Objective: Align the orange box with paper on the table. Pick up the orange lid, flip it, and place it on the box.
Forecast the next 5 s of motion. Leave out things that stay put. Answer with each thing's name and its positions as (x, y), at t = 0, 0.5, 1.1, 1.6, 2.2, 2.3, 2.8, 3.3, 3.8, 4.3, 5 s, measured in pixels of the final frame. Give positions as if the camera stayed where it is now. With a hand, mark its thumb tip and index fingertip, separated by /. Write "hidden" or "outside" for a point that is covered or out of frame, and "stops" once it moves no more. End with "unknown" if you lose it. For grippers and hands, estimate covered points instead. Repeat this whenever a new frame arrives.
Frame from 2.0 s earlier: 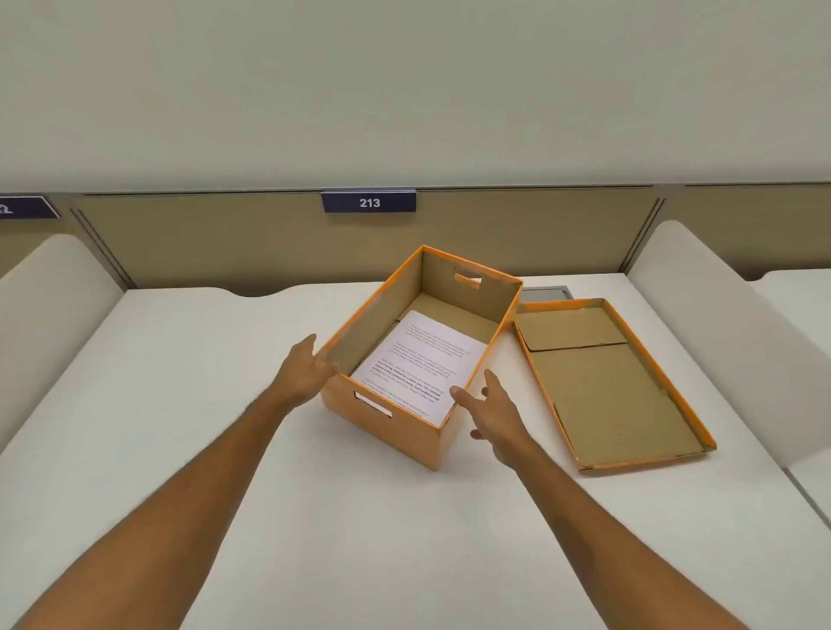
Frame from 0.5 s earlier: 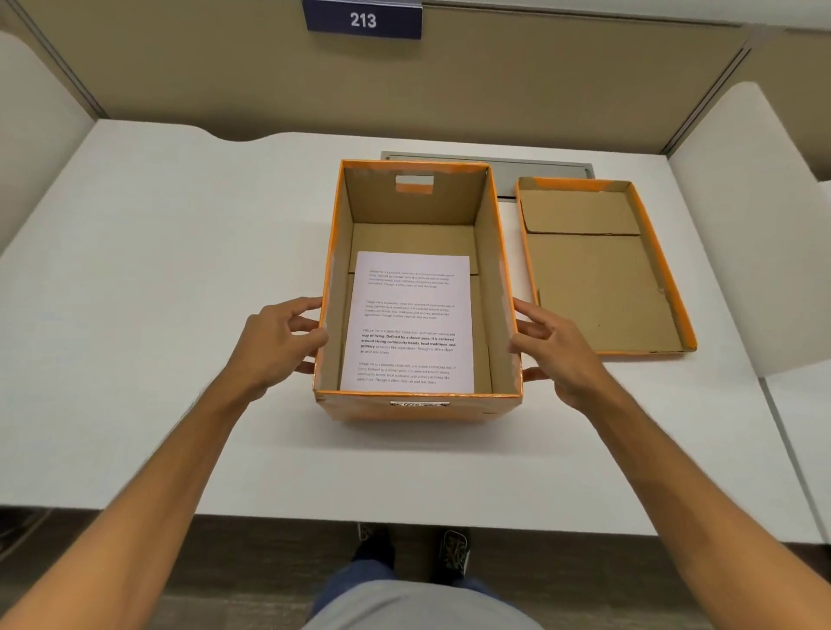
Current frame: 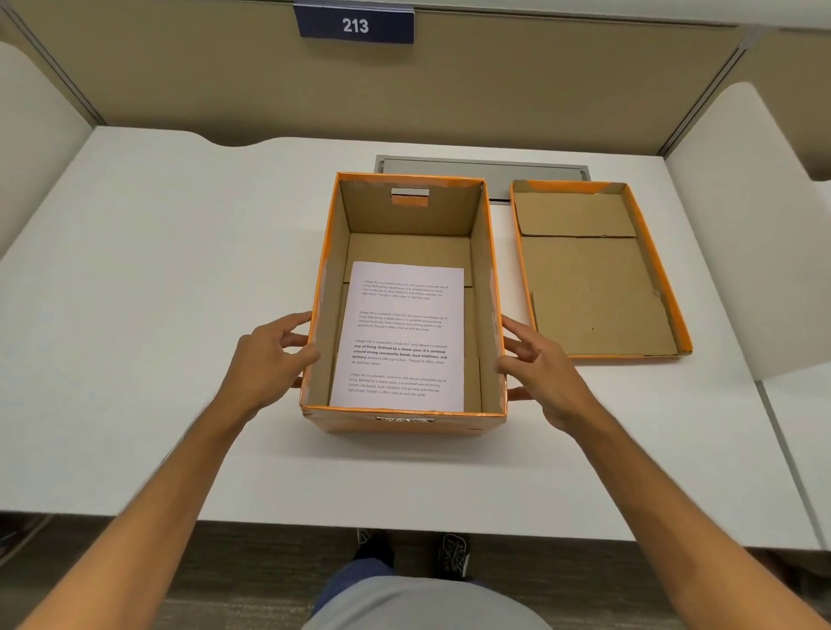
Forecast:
orange box lid: (596, 268) (596, 268) (596, 268) (596, 268) (615, 257) (625, 247) (664, 177) (652, 174) (547, 154) (425, 236) (412, 283)
left hand: (313, 344)/(314, 309) (328, 331)/(313, 295) (598, 380)/(609, 355) (559, 355)/(532, 339) (585, 308)/(589, 319) (590, 291)/(610, 311) (646, 263)/(645, 273) (588, 243)/(560, 245) (476, 229)/(449, 207) (335, 276)/(318, 260) (314, 331)/(305, 312)
right hand: (495, 365)/(491, 313) (508, 346)/(509, 330) (609, 375)/(611, 359) (636, 376)/(631, 356) (614, 366)/(620, 337) (611, 350)/(620, 318) (693, 270)/(704, 276) (809, 215)/(823, 199) (688, 218)/(676, 227) (519, 283)/(533, 268) (484, 342)/(498, 323)

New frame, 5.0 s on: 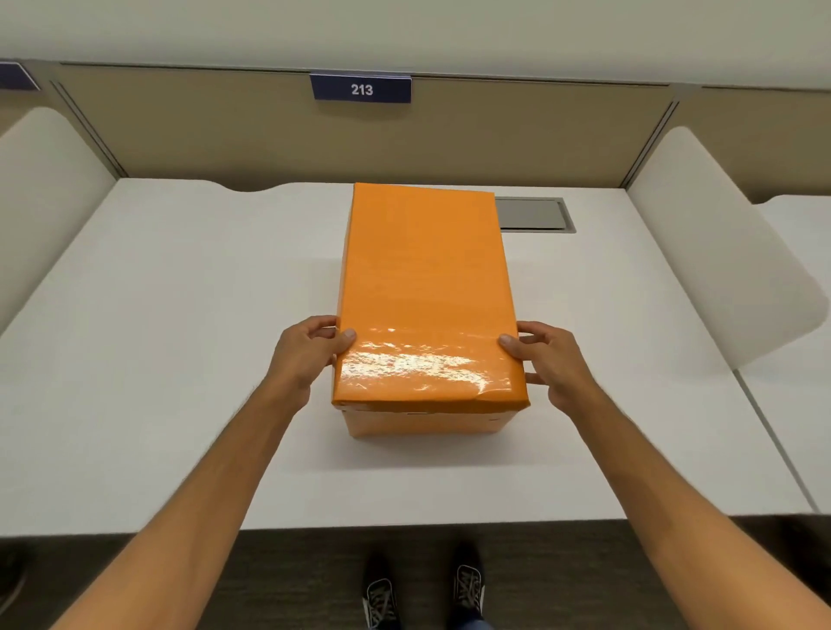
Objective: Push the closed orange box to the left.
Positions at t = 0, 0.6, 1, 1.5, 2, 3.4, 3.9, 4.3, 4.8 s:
orange box lid: (427, 296) (428, 301) (429, 301) (427, 305) (429, 309) (425, 322) (427, 308) stops
left hand: (353, 334)/(340, 320) (355, 342)/(343, 331) (361, 283)/(354, 292) (357, 262)/(354, 282) (359, 265)/(343, 265) (360, 211)/(351, 230) (366, 298)/(340, 285) (366, 307)/(345, 279) (367, 294)/(346, 287)
right hand: (502, 336)/(510, 322) (505, 335)/(500, 327) (507, 272)/(498, 287) (500, 257)/(493, 273) (499, 259)/(493, 273) (471, 225)/(481, 212) (489, 293)/(501, 269) (492, 314)/(507, 286) (493, 290)/(504, 288)

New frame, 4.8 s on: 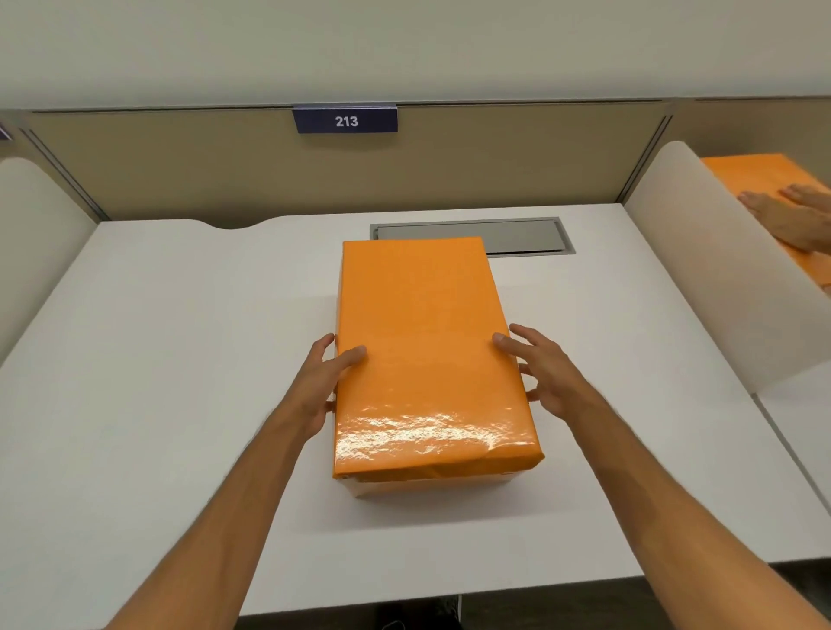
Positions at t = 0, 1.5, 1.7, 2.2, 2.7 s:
orange cardboard box: (432, 485) (127, 393) (98, 368) (81, 343) (80, 343)
orange box lid: (427, 353) (136, 274) (108, 256) (88, 245) (89, 245)
left hand: (362, 347)/(339, 336) (64, 265)/(72, 278) (41, 247)/(58, 260) (24, 235)/(45, 248) (23, 233)/(42, 248)
right hand: (495, 335)/(507, 327) (185, 259)/(217, 260) (145, 246)/(187, 246) (125, 236)/(164, 235) (123, 233)/(170, 235)

